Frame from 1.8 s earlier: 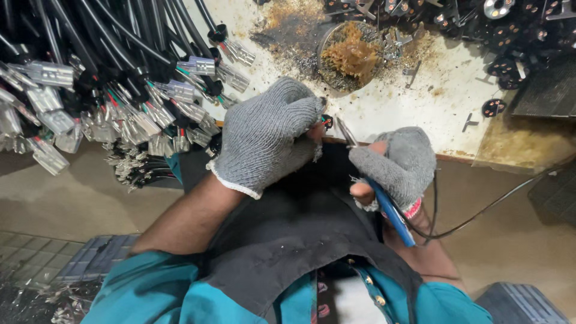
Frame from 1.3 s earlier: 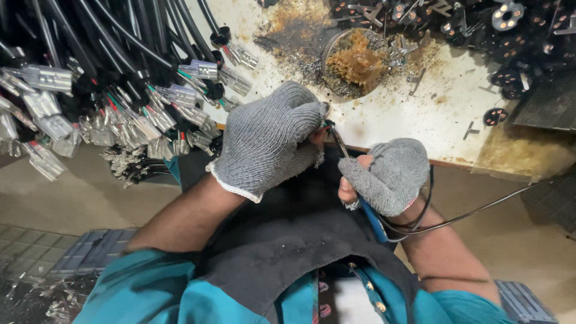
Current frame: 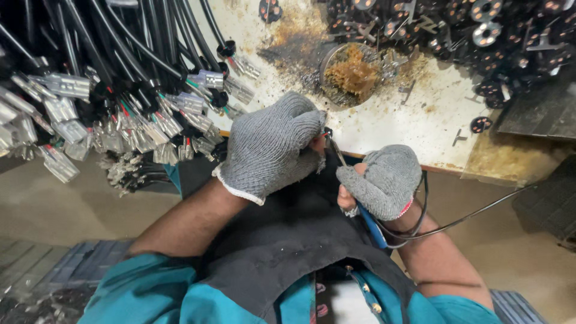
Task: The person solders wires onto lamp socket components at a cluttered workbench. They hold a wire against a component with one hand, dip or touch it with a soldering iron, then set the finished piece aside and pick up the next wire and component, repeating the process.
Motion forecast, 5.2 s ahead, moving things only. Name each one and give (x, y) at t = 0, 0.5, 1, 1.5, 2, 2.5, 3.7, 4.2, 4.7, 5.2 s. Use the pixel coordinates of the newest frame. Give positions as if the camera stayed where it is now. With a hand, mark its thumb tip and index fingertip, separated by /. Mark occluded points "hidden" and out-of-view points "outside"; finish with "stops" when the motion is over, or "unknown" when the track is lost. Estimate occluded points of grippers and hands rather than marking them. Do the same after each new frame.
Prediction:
blue-handled soldering iron: (356, 196) (356, 191) (487, 143) (507, 109) (402, 148) (375, 152) (393, 155) (384, 145) (378, 144) (390, 165)
black cable with red and green wires: (318, 136) (318, 136) (312, 137) (311, 136) (312, 136) (310, 138) (279, 170) hidden hidden hidden
black cable with red and green wires: hidden hidden hidden hidden hidden hidden hidden hidden outside (221, 103)
round black socket disc: hidden hidden hidden hidden (357, 128) hidden (358, 119) (357, 122) (341, 122) (342, 122)
left hand: (319, 143)/(316, 128) (321, 142)/(319, 124) (322, 141)/(319, 125) (322, 139)/(320, 125) (322, 139)/(318, 122) (317, 140)/(318, 122) (261, 181)/(272, 162) (430, 35)/outside (210, 2)/outside (224, 170)/(243, 108)
right hand: (336, 179)/(347, 197) (342, 170)/(350, 184) (466, 120)/(510, 89) (461, 65)/(524, 72) (367, 128)/(382, 120) (347, 146)/(346, 134) (357, 131)/(366, 118) (359, 122)/(367, 112) (338, 133)/(352, 119) (345, 151)/(369, 129)

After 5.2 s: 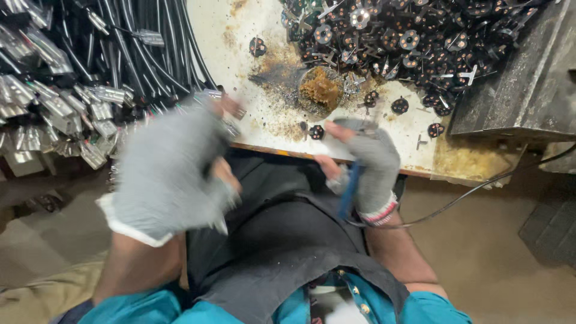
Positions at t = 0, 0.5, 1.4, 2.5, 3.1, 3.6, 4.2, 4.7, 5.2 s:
blue-handled soldering iron: (356, 164) (352, 198) (370, 178) (370, 175) (364, 153) (357, 152) (349, 159) (355, 202) (348, 209)
black cable with red and green wires: (216, 112) (287, 194) (296, 179) (299, 173) (267, 108) (267, 111) (280, 152) (303, 154) (305, 154)
left hand: (217, 168)/(232, 114) (273, 231)/(286, 184) (305, 188)/(304, 177) (301, 180)/(303, 166) (287, 115)/(278, 102) (292, 114)/(277, 107) (296, 154)/(290, 139) (303, 162)/(297, 150) (304, 163)/(296, 148)
right hand: (319, 155)/(337, 135) (309, 187)/(310, 185) (320, 179)/(340, 165) (322, 170)/(327, 167) (329, 145)/(336, 137) (325, 147)/(344, 141) (322, 155)/(333, 152) (333, 202)/(342, 189) (331, 195)/(338, 202)

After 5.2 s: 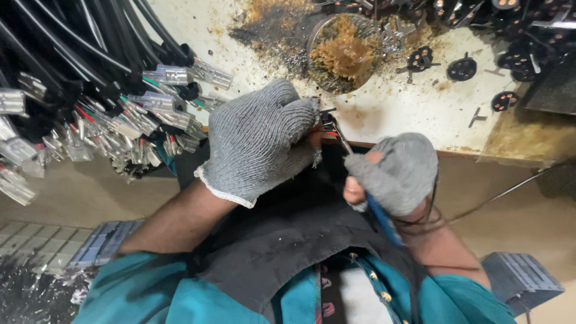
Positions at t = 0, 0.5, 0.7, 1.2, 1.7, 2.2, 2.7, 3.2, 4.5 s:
blue-handled soldering iron: (367, 186) (369, 191) (374, 192) (360, 186) (404, 153) (399, 138) (404, 166) (401, 145) (434, 140)
black cable with red and green wires: (318, 132) (317, 131) (318, 131) (320, 128) (319, 129) (319, 127) (298, 135) (307, 145) (266, 74)
round black socket disc: (327, 120) (327, 120) (327, 120) (327, 120) (327, 120) (322, 119) (311, 109) (329, 114) (287, 17)
left hand: (316, 142)/(305, 126) (317, 139)/(308, 120) (317, 139)/(307, 120) (319, 138)/(308, 120) (316, 138)/(306, 122) (318, 138)/(308, 121) (306, 147)/(305, 131) (308, 160)/(311, 145) (303, 86)/(282, 86)
right hand: (347, 169)/(355, 177) (351, 163)/(360, 185) (345, 175)/(351, 165) (339, 171)/(347, 178) (364, 150)/(381, 137) (337, 134)/(342, 130) (340, 164)/(351, 159) (333, 153)/(341, 142) (361, 129)/(374, 123)

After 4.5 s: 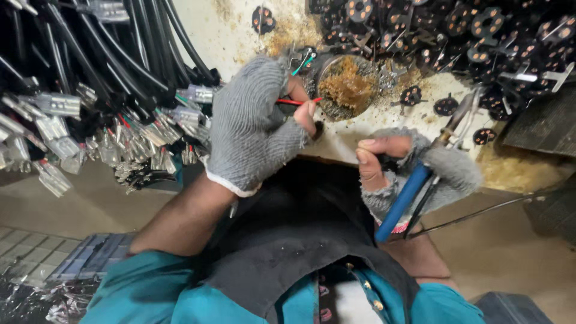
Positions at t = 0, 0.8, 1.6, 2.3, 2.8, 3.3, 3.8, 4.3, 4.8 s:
blue-handled soldering iron: (425, 167) (411, 169) (360, 169) (363, 165) (369, 209) (353, 207) (367, 207) (353, 204) (392, 208)
black cable with red and green wires: (281, 101) (291, 97) (303, 154) (306, 151) (310, 152) stops
round black socket disc: (304, 58) (310, 51) (323, 147) stops
left hand: (312, 113)/(294, 112) (318, 102)/(300, 100) (307, 177)/(305, 159) (309, 158)/(311, 144) (310, 156)/(312, 139) (309, 166)/(312, 143) (312, 162)/(316, 134) (311, 161)/(315, 137) (313, 152)/(316, 136)
right hand: (360, 154)/(371, 150) (355, 151)/(383, 151) (335, 156)/(337, 144) (321, 160)/(328, 148) (336, 203)/(342, 181) (331, 188)/(342, 207) (344, 192)/(345, 178) (333, 187)/(346, 204) (368, 191)/(373, 178)

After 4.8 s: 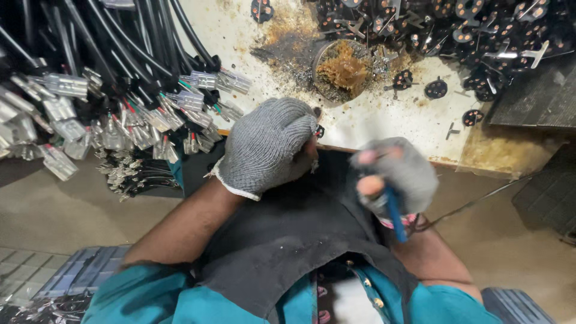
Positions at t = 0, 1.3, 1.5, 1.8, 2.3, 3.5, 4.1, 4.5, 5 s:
blue-handled soldering iron: (389, 189) (370, 159) (370, 143) (361, 150) (377, 147) (378, 144) (365, 145) (363, 143) (403, 166)
black cable with red and green wires: hidden hidden hidden hidden hidden hidden outside outside (294, 147)
round black socket disc: (402, 80) hidden hidden (348, 112) (345, 116) (342, 111) (330, 119) stops
right hand: (365, 173)/(369, 164) (344, 141)/(344, 135) (341, 126)/(344, 115) (339, 130)/(339, 129) (328, 125)/(340, 121) (355, 123)/(356, 110) (325, 127)/(345, 122) (325, 126)/(343, 120) (344, 152)/(363, 126)

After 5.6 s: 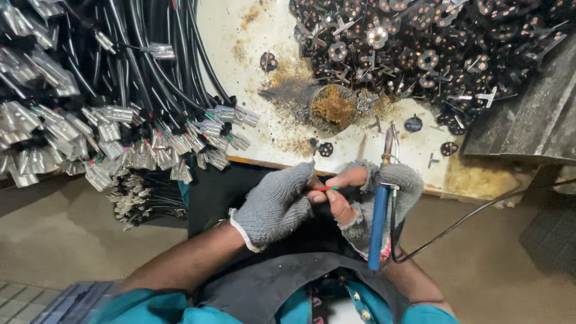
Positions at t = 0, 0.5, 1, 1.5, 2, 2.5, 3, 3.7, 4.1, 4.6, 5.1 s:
blue-handled soldering iron: (383, 196) (380, 249) (397, 211) (387, 202) (386, 195) (387, 205) (390, 198) (377, 193) (368, 174) (362, 179) (366, 204)
black cable with red and green wires: (315, 188) (304, 193) (309, 195) (312, 185) (311, 182) (309, 179) (308, 188) (307, 184) (289, 124) (295, 163) (304, 158)
left hand: (320, 198)/(316, 185) (307, 209)/(315, 192) (325, 200)/(321, 194) (322, 189)/(319, 188) (322, 189)/(308, 188) (315, 183)/(312, 182) (324, 195)/(317, 188) (312, 194)/(312, 184) (311, 133)/(293, 124) (308, 172)/(302, 160) (314, 171)/(308, 154)
right hand: (329, 197)/(331, 188) (329, 210)/(334, 208) (340, 200)/(346, 191) (338, 194)/(341, 189) (334, 192)/(344, 184) (333, 196)/(348, 187) (336, 193)/(342, 188) (330, 184)/(339, 180) (333, 158)/(345, 153) (325, 175)/(338, 161) (342, 211)/(349, 182)

